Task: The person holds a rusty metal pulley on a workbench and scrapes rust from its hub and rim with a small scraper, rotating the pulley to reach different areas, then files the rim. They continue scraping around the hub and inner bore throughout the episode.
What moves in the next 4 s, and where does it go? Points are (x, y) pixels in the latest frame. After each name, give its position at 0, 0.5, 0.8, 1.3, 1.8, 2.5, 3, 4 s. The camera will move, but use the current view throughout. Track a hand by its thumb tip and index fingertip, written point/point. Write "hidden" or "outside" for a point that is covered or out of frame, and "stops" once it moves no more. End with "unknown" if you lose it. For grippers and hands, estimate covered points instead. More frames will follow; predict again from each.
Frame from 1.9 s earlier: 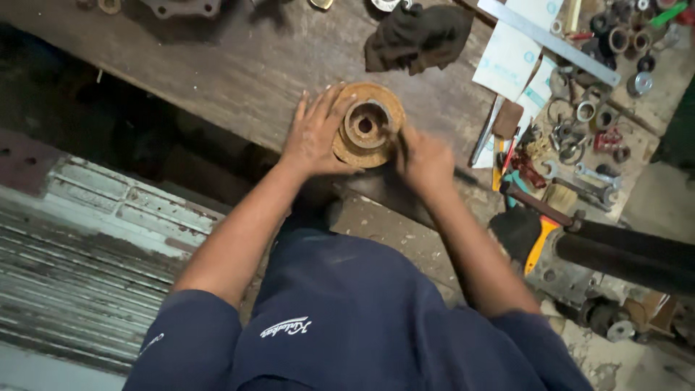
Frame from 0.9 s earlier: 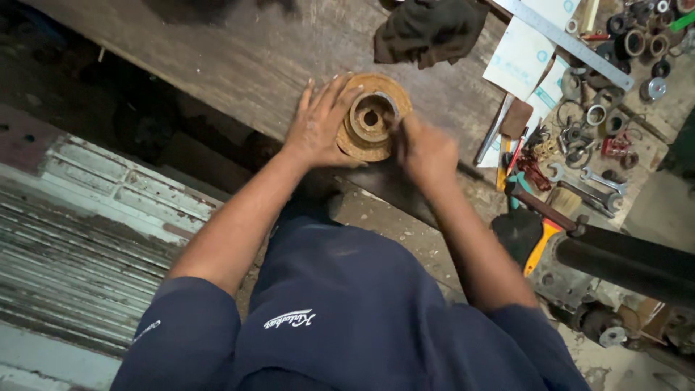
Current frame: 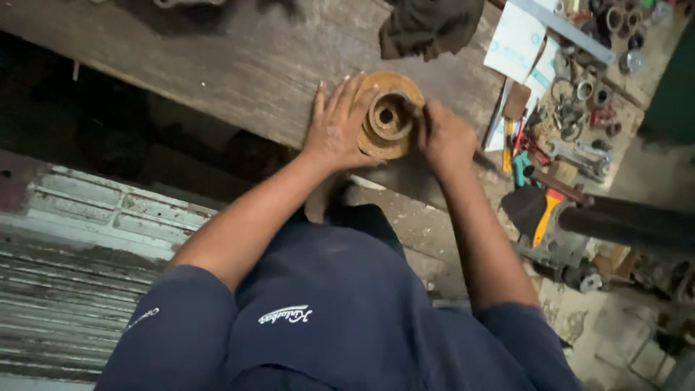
flat metal file: (458, 144) (459, 147) (456, 146) (448, 154) (466, 165) (455, 147) (448, 149) (436, 161)
left hand: (379, 163)/(372, 85) (380, 160)/(372, 81) (382, 161)/(376, 82) (382, 160)/(376, 81) (395, 161)/(360, 83) (371, 156)/(375, 65) stops
right hand: (414, 124)/(424, 123) (417, 123)/(426, 123) (413, 126)/(423, 126) (412, 127)/(421, 125) (440, 125)/(447, 127) (413, 123)/(421, 123) (408, 124)/(418, 119) (402, 122)/(412, 121)

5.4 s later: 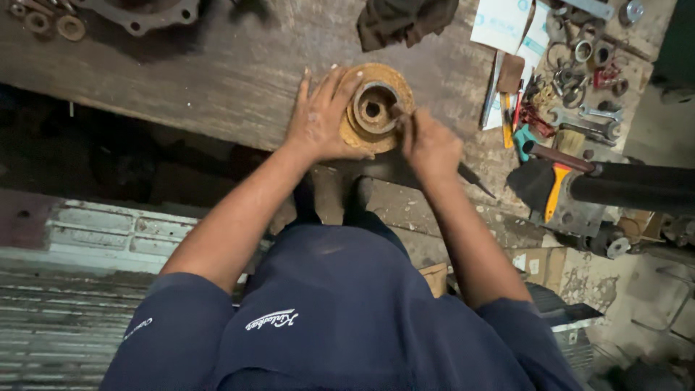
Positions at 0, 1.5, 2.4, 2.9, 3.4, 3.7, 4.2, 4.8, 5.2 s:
flat metal file: (443, 151) (453, 158) (442, 159) (439, 159) (448, 152) (429, 160) (454, 145) (448, 152) (443, 153)
left hand: (370, 157)/(356, 70) (373, 166)/(347, 84) (371, 157)/(358, 75) (370, 157)/(357, 76) (372, 156)/(357, 75) (369, 157)/(357, 76) (393, 150)/(350, 80) (370, 157)/(359, 76) (371, 156)/(359, 76)
right hand: (398, 130)/(408, 128) (419, 128)/(430, 131) (402, 123)/(413, 127) (395, 126)/(409, 131) (399, 127)/(412, 129) (398, 128)/(411, 131) (413, 118)/(421, 120) (407, 121)/(420, 122) (405, 116)/(418, 116)

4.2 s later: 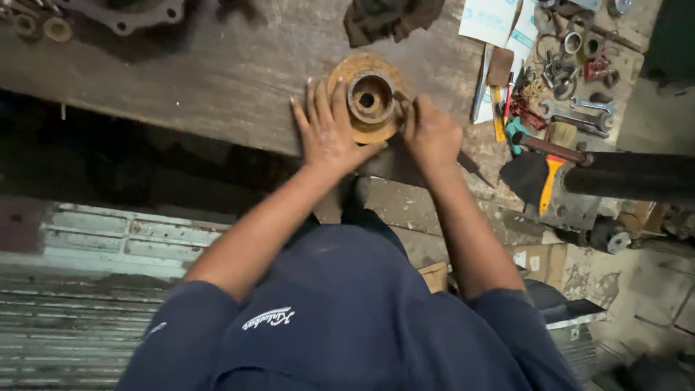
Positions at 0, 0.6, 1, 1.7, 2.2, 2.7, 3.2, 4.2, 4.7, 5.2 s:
flat metal file: (444, 140) (439, 147) (434, 148) (428, 153) (430, 153) (432, 147) (444, 134) (424, 151) (419, 154) (444, 140)
left hand: (384, 147)/(339, 77) (362, 154)/(348, 73) (362, 153)/(347, 72) (363, 150)/(347, 69) (363, 152)/(346, 71) (377, 144)/(341, 71) (363, 150)/(348, 60) (368, 144)/(346, 60) (368, 144)/(347, 61) (377, 151)/(332, 77)
right hand: (403, 113)/(411, 115) (398, 117)/(410, 118) (395, 112)/(408, 112) (396, 115)/(405, 101) (396, 117)/(405, 117) (396, 111)/(405, 106) (402, 101)/(414, 101) (387, 118)/(396, 107) (385, 121)/(394, 114) (404, 99)/(415, 101)

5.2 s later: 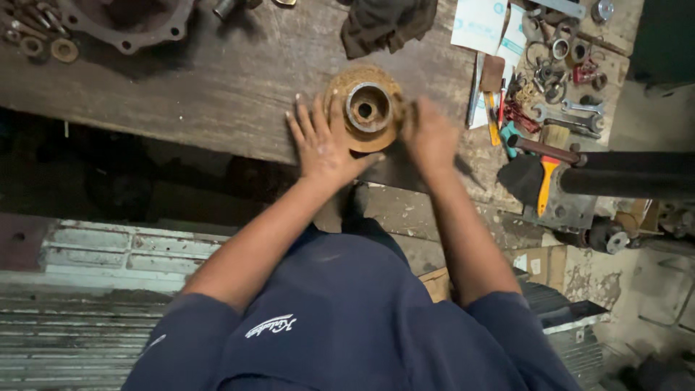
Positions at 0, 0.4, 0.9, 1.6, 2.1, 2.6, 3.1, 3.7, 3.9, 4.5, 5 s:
flat metal file: (443, 144) (434, 146) (425, 154) (424, 153) (420, 159) (435, 149) (432, 152) (438, 142) (437, 140) (421, 152) (422, 147)
left hand: (379, 157)/(334, 89) (365, 157)/(347, 75) (364, 155)/(346, 72) (364, 153)/(346, 71) (367, 154)/(346, 70) (364, 155)/(346, 73) (363, 156)/(347, 74) (363, 156)/(348, 73) (362, 157)/(347, 74) (373, 147)/(335, 72) (371, 143)/(335, 68)
right hand: (404, 107)/(414, 109) (394, 118)/(406, 118) (391, 121)/(402, 123) (388, 118)/(400, 117) (389, 122)/(398, 120) (391, 121)/(403, 125) (392, 121)/(403, 119) (391, 123)/(402, 116) (389, 127)/(399, 123) (380, 122)/(390, 117) (384, 119)/(394, 110)

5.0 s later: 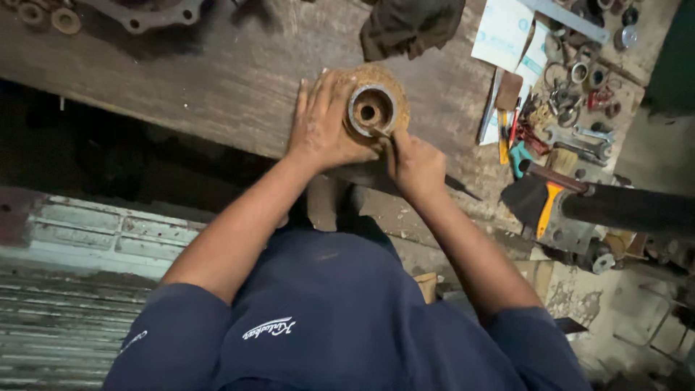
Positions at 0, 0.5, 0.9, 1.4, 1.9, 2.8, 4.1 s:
flat metal file: (426, 163) (426, 163) (419, 168) (456, 174) (427, 166) (456, 166) (442, 157)
left hand: (376, 154)/(348, 76) (361, 154)/(361, 70) (356, 155)/(365, 72) (365, 150)/(362, 68) (378, 150)/(354, 73) (375, 151)/(368, 61) (384, 155)/(360, 75)
right hand: (392, 131)/(402, 122) (394, 130)/(404, 129) (388, 128)/(400, 126) (428, 135)/(437, 136) (393, 128)/(405, 128) (420, 126)/(430, 132) (398, 131)/(407, 122)

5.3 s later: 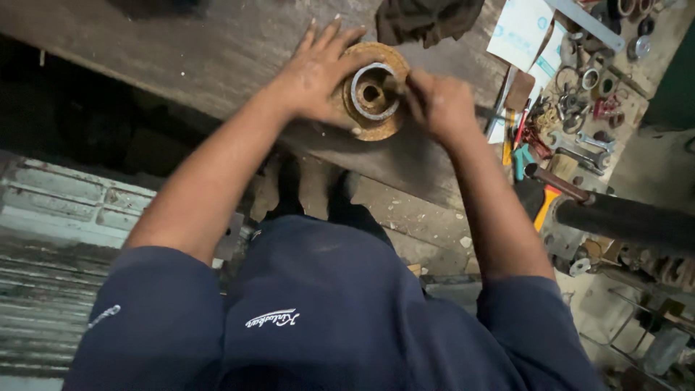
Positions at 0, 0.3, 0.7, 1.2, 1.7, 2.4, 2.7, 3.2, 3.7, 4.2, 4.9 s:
rusty metal pulley: (370, 93) (370, 92) (369, 92) (368, 95) (369, 95) (367, 108) stops
flat metal file: (451, 103) (452, 117) (451, 121) (444, 129) (435, 147) (449, 125) (453, 138) (446, 130) (438, 148) (425, 162) (418, 171)
left hand: (352, 132)/(378, 53) (355, 130)/(377, 54) (355, 132)/(371, 53) (354, 134)/(373, 55) (357, 132)/(367, 54) (359, 159)/(353, 69) (358, 158)/(354, 68) (360, 157)/(350, 67) stops
right hand: (401, 89)/(412, 81) (402, 97)/(412, 92) (402, 98)/(412, 96) (396, 103)/(407, 98) (393, 112)/(403, 99) (399, 104)/(414, 105) (405, 107)/(419, 109) (398, 112)/(412, 110) (397, 119)/(407, 121) (386, 127)/(399, 125) (385, 126)/(399, 123)

